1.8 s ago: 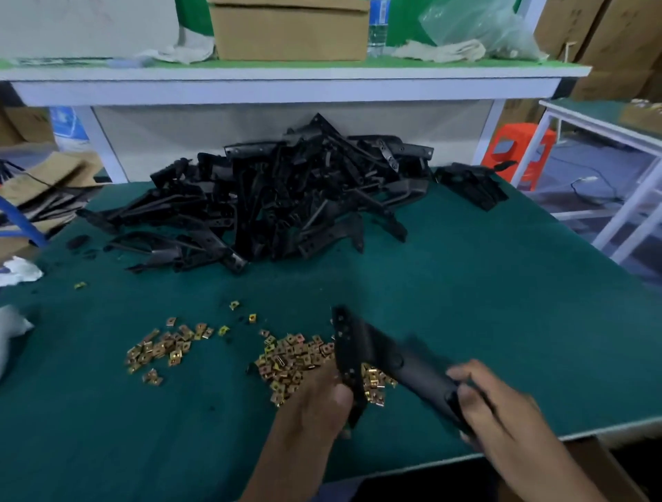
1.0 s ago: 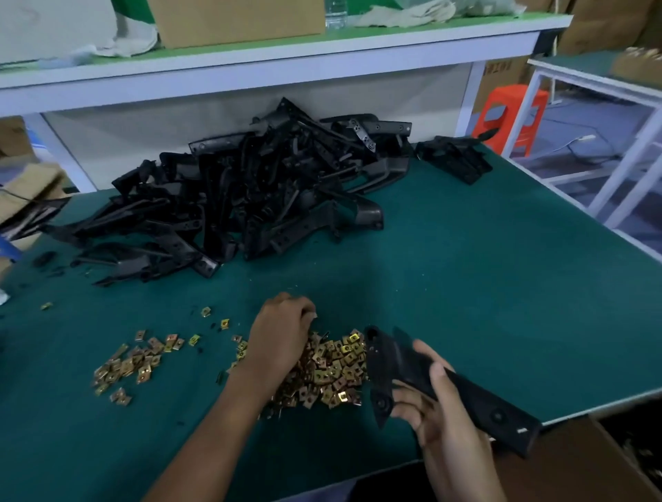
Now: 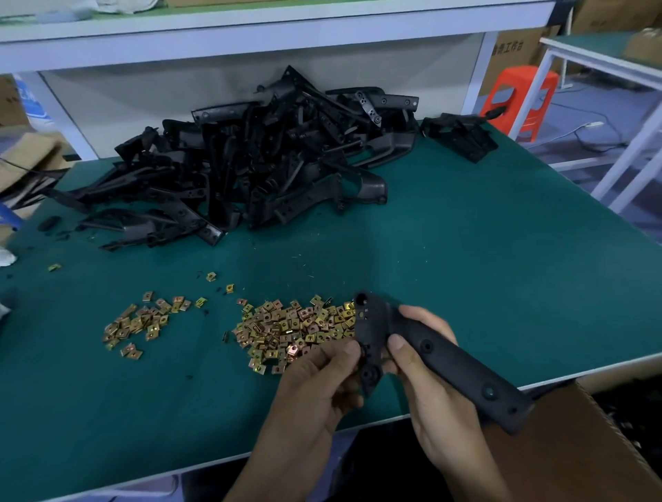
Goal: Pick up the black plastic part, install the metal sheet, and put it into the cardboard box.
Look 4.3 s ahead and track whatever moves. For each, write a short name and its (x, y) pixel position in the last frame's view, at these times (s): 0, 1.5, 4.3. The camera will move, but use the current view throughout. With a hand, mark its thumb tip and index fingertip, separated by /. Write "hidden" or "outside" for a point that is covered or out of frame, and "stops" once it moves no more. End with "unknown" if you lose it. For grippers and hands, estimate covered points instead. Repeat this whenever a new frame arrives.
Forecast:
black angled plastic part: (310, 196) (310, 196) (308, 172)
left hand: (361, 353)/(368, 355) (345, 320)/(362, 314) (283, 353)/(300, 350)
right hand: (398, 335)/(405, 309) (390, 335)/(390, 314) (287, 209)/(296, 223)

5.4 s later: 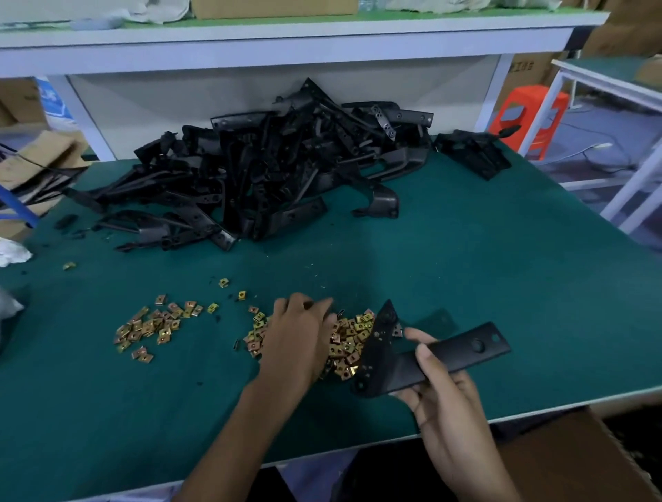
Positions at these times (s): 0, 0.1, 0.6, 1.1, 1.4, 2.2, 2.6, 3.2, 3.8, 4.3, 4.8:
black angled plastic part: (419, 363) (415, 358) (410, 345) (406, 349) (406, 349) (406, 350) (406, 351) (398, 350) (411, 351) (404, 352) (414, 348)
brass metal clip: hidden hidden hidden (312, 314) (315, 313) hidden hidden hidden hidden (338, 342) (358, 330)
left hand: (330, 307)/(328, 293) (334, 311)/(333, 303) (324, 320)/(328, 306) (320, 316)/(321, 310) (324, 315)/(326, 314) (322, 333)/(344, 327) (349, 354)/(356, 330) (341, 364)/(349, 330) (366, 369)/(351, 354) (352, 351)/(334, 347) (329, 307)/(329, 295)
right hand: (416, 353)/(399, 335) (413, 345)/(396, 330) (421, 327)/(392, 315) (412, 331)/(389, 324) (413, 330)/(389, 325) (412, 331)/(390, 328) (386, 350)/(387, 333) (376, 350)/(383, 343) (387, 341)/(395, 340) (386, 340)/(390, 334) (398, 339)/(396, 335)

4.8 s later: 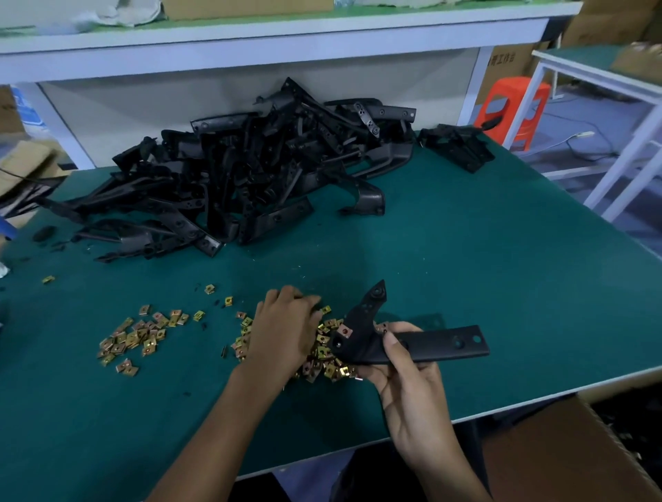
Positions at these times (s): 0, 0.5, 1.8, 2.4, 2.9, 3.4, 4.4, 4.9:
black angled plastic part: (401, 347) (398, 347) (392, 352) (395, 354) (608, 445) outside hidden hidden
black angled plastic part: (361, 193) (361, 193) (361, 193) (361, 193) (361, 193) (361, 193) (361, 186) (387, 183)
brass metal clip: (344, 331) (340, 336) (328, 357) hidden hidden hidden hidden hidden
brass metal clip: hidden hidden (333, 312) (334, 331) hidden hidden hidden hidden
left hand: (317, 309)/(317, 297) (293, 304)/(308, 280) (331, 316)/(335, 310) (349, 344)/(337, 330) (385, 370)/(390, 345) (431, 396)/(427, 389) (335, 382)/(347, 367) (314, 287)/(320, 285)
right hand: (385, 338)/(383, 334) (381, 340)/(380, 333) (361, 358)/(372, 347) (352, 348)/(364, 345) unknown

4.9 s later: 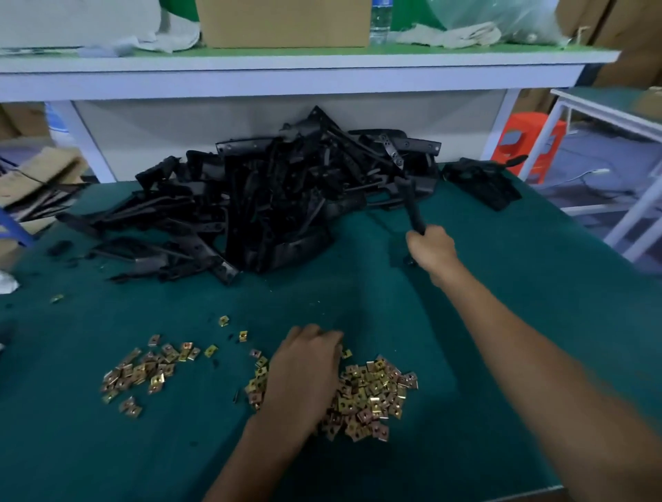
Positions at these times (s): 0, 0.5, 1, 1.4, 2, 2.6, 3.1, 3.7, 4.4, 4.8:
black angled plastic part: (416, 219) (460, 370) (426, 404) (425, 399) (424, 395) (427, 398) (421, 401) (433, 401) (427, 402) (427, 404)
brass metal clip: hidden hidden (367, 447) (378, 440) (383, 431) (383, 430) (361, 422) (384, 408) (377, 419) (376, 422)
left hand: (338, 332)/(344, 327) (344, 356)/(359, 346) (353, 435)/(368, 455) (362, 435)/(377, 446) (367, 425)/(379, 425) (368, 422)/(378, 424) (386, 426)/(377, 414) (316, 350)/(315, 333) (316, 358)/(319, 356) (310, 352)/(313, 360)
right hand: (410, 235)/(411, 245) (432, 363)/(418, 335) (387, 396)/(371, 381) (390, 390)/(364, 389) (393, 385)/(371, 371) (394, 386)/(369, 402) (389, 393)/(366, 369) (405, 386)/(385, 374) (398, 391)/(380, 381) (396, 392)/(381, 379)

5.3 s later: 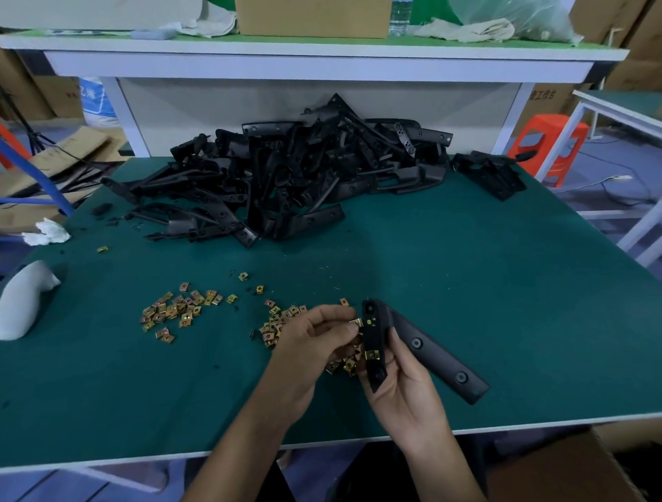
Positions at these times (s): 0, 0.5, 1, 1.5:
black angled plastic part: (412, 338) (411, 339) (407, 338) (468, 404)
left hand: (353, 330)/(355, 319) (350, 316)/(360, 328) (354, 318)/(356, 336) (427, 355)/(429, 367)
right hand: (385, 331)/(361, 321) (384, 332)/(359, 323) (378, 333)/(362, 322) (441, 375)/(439, 347)

